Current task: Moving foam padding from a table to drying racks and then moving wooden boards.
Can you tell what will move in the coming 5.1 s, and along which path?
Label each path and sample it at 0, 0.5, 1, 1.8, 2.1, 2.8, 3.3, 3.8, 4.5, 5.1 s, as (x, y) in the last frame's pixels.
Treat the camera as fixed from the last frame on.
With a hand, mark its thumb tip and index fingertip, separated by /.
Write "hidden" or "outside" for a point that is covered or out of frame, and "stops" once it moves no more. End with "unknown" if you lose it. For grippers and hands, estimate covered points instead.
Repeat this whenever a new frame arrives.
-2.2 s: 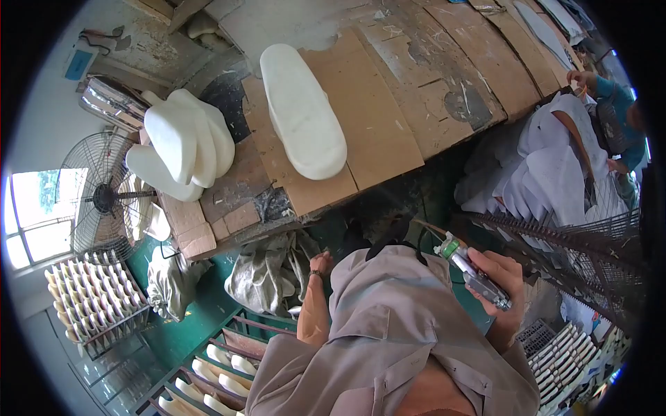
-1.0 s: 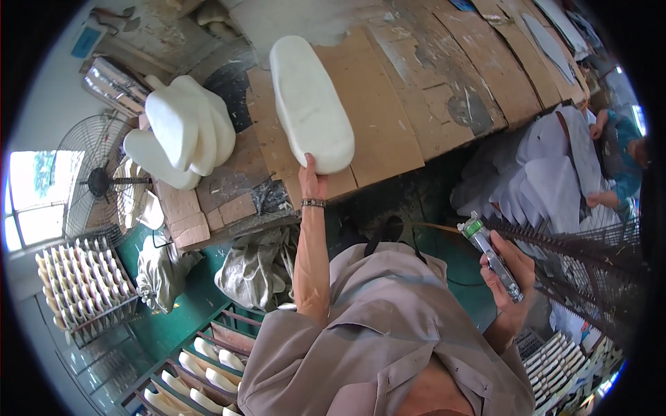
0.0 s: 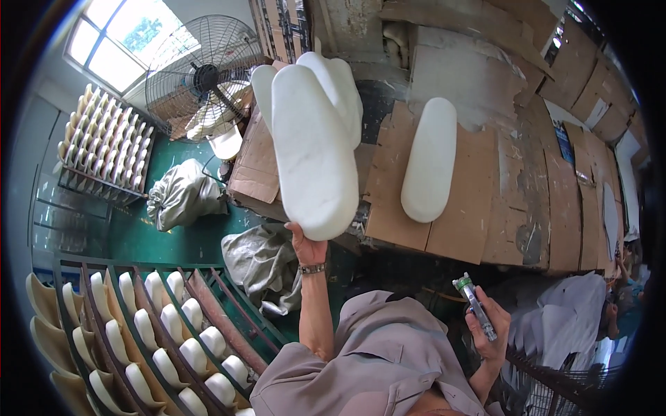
metal spray gun with green collar: (476, 306) (440, 275) (471, 277) (488, 327) (491, 336) (489, 356) (503, 350) (518, 291) (485, 235) (484, 189)
white foam pad: (313, 154) (259, 96) (272, 89) stops
white foam pad: (429, 159) (429, 159) (429, 159) (429, 159) (429, 159) (429, 159) (429, 159) (432, 160) (415, 136) (277, 199)
left hand: (286, 226)/(301, 203) (244, 143)/(252, 131) (289, 164)/(298, 163) (338, 270)/(337, 274) (353, 261)/(351, 264) (354, 283)/(353, 285) (394, 216)/(391, 212) (405, 194)/(408, 192) (368, 209)/(374, 194) (290, 306)/(289, 279)
right hand: (472, 316)/(480, 288) (435, 282)/(441, 253) (465, 279)/(485, 255) (486, 329)/(506, 304) (488, 341)/(507, 316) (491, 361)/(507, 336) (501, 356)/(515, 329) (515, 291)/(530, 266) (482, 240)/(489, 220) (472, 198)/(486, 188)

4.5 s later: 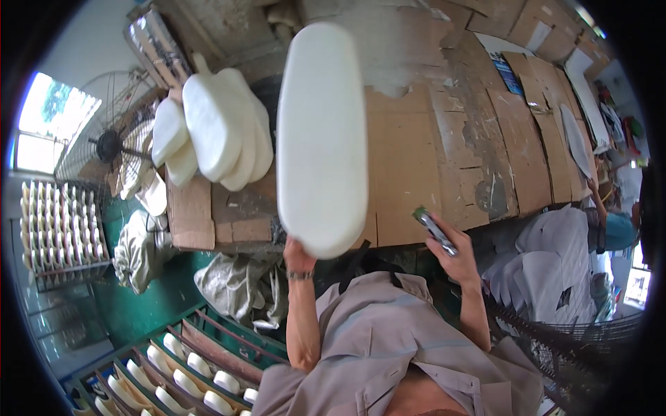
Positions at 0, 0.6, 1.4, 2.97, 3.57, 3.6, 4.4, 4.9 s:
metal spray gun with green collar: (435, 231) (426, 154) (431, 158) stops
white foam pad: (322, 140) (204, 279) (218, 351) (266, 411) (277, 414) (277, 414) outside (279, 407)
left hand: (298, 240)/(300, 218) (266, 356)/(255, 330) (267, 383)/(264, 365) (311, 391)/(307, 371) (317, 409)/(318, 390) (317, 410)/(318, 391) (323, 412)/(320, 410) (317, 410)/(316, 402)
right hand: (432, 243)/(435, 217) (415, 169)/(428, 153) (231, 265)/(238, 263) (288, 367)/(294, 365) (294, 386)/(302, 384) (294, 387)/(302, 384) (301, 379)/(300, 376) (247, 263)/(251, 258)

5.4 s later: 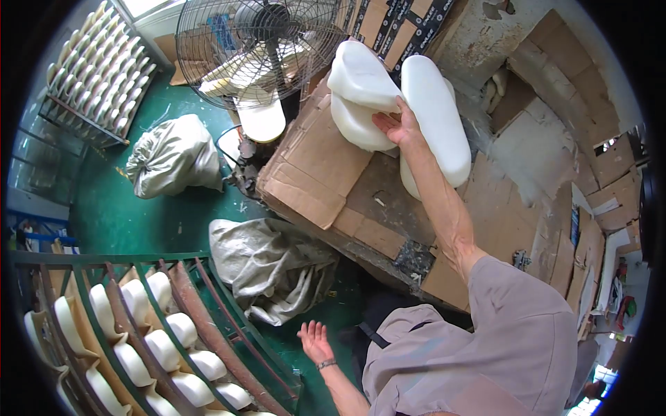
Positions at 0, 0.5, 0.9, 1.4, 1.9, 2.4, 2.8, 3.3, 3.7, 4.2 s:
white foam pad: (366, 75) (355, 87) (333, 159) (337, 171) (331, 171) (299, 270) (299, 351) (286, 395) (280, 398) (280, 402)
white foam pad: (360, 123) (343, 137) (292, 216) (288, 228) (285, 227) (253, 345) (317, 386) (345, 396) (342, 380) (315, 363)
left hand: (300, 333)/(304, 323) (352, 151)/(353, 145) (276, 226)/(285, 217) (293, 245)/(299, 225) (288, 244)/(295, 227) (277, 349)/(273, 336) (327, 407)/(326, 402) outside outside/(350, 408) (313, 396)/(313, 384)
right hand: (396, 98)/(388, 110) (376, 118)/(368, 119) (320, 222)/(311, 224) (368, 97)/(368, 96) (360, 102)/(365, 106) (318, 196)/(314, 190) (302, 320)/(304, 308) (289, 388)/(291, 378) (278, 398)/(278, 390) (330, 329)/(334, 324)

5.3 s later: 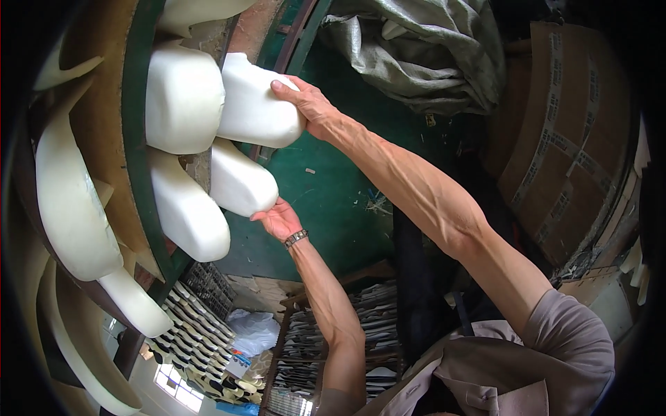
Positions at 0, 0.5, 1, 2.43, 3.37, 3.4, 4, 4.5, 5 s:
white foam pad: (258, 104) (254, 98) (259, 88) stops
white foam pad: hidden hidden hidden hidden hidden hidden (532, 11) outside outside
left hand: (251, 218)/(248, 193) (243, 227)/(246, 194) (436, 179)/(428, 176) (640, 256)/(632, 243) (628, 141)/(603, 122) (619, 136)/(591, 114) (381, 171)/(395, 172) (390, 175)/(395, 172) (429, 143)/(429, 137)
right hand: (271, 84)/(270, 79) (269, 83)/(265, 84) (602, 208)/(595, 187) unknown

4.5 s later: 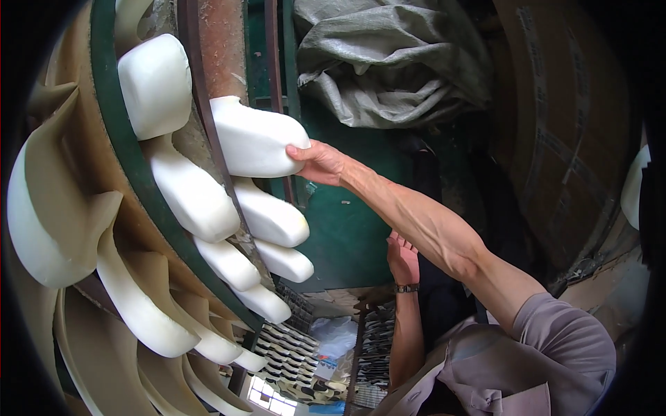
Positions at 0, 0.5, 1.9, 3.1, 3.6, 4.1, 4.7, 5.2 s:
white foam pad: (260, 140) (244, 144) stops
white foam pad: (636, 189) (636, 189) (292, 52) (234, 35) stops
left hand: (388, 240)/(400, 223) (412, 210)/(417, 194) (402, 247)/(410, 238) (624, 235)/(619, 216) unknown
right hand: (288, 150)/(268, 141) (357, 196)/(357, 160) (369, 21)/(354, 17) unknown

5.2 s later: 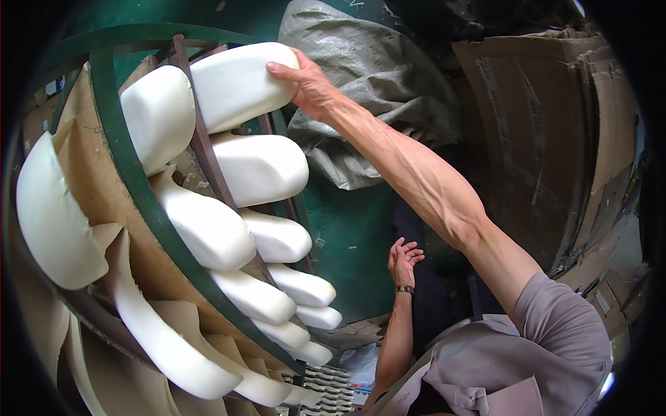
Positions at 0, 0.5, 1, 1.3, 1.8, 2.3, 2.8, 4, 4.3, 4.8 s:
white foam pad: (260, 168) (260, 168) (262, 170) (267, 173) (248, 182) (264, 193) stops
left hand: (398, 246)/(403, 238) (396, 248)/(404, 240) (395, 247)/(402, 240) (395, 246)/(400, 239) (389, 251)/(388, 244) (433, 230)/(431, 226) (477, 246)/(470, 237) (445, 389)/(431, 388) (421, 415)/(408, 415) outside
right hand: (267, 70)/(275, 49) (248, 64)/(253, 46) (267, 180)/(264, 155) (289, 187)/(273, 160) (255, 188)/(247, 162) (433, 222)/(430, 203) (517, 239)/(513, 226) (446, 394)/(451, 392) outside outside

